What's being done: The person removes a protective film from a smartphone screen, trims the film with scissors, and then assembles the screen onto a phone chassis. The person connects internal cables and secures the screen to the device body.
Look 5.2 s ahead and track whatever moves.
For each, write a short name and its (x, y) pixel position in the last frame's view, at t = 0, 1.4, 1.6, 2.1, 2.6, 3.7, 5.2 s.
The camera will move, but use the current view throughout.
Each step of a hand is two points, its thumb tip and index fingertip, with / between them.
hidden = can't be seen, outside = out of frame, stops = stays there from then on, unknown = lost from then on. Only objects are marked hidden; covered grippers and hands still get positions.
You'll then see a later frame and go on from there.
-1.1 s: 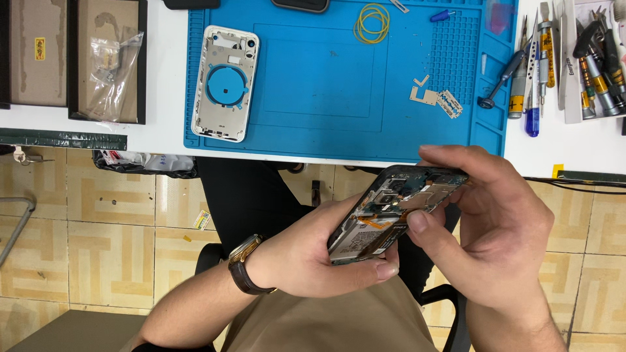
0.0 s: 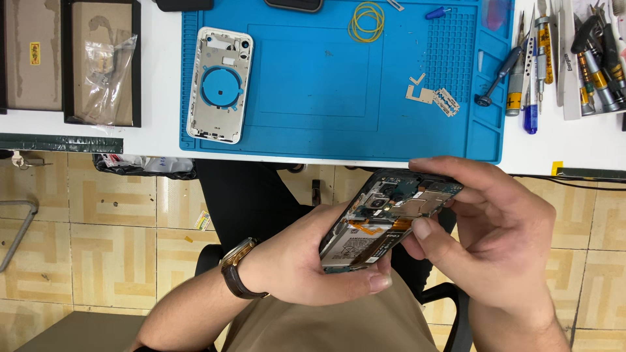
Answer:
black Samsung smartphone with open back: (387, 218) (390, 216) (390, 216) (388, 218) (383, 215) (379, 224) (339, 149)
left hand: (386, 287)/(392, 258) (372, 252)/(396, 240) (375, 254)/(391, 247) (386, 278)/(394, 244) (342, 214)/(386, 257) (395, 291)/(386, 265) (376, 206)/(357, 145)
right hand: (411, 224)/(421, 168) (391, 232)/(423, 172) (393, 229)/(422, 175) (394, 219)/(420, 169) (391, 212)/(421, 161) (516, 300)/(472, 169) (378, 196)/(351, 160)

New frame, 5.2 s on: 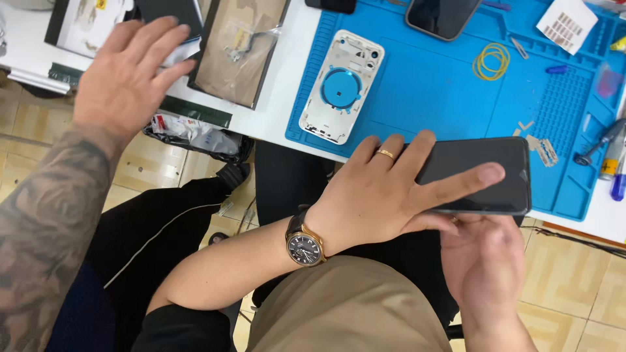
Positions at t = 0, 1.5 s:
black Samsung smartphone with open back: (450, 176) (409, 134)
left hand: (466, 238)/(490, 179) (391, 151)/(382, 144)
right hand: (504, 232)/(461, 190) (484, 205)/(475, 188)

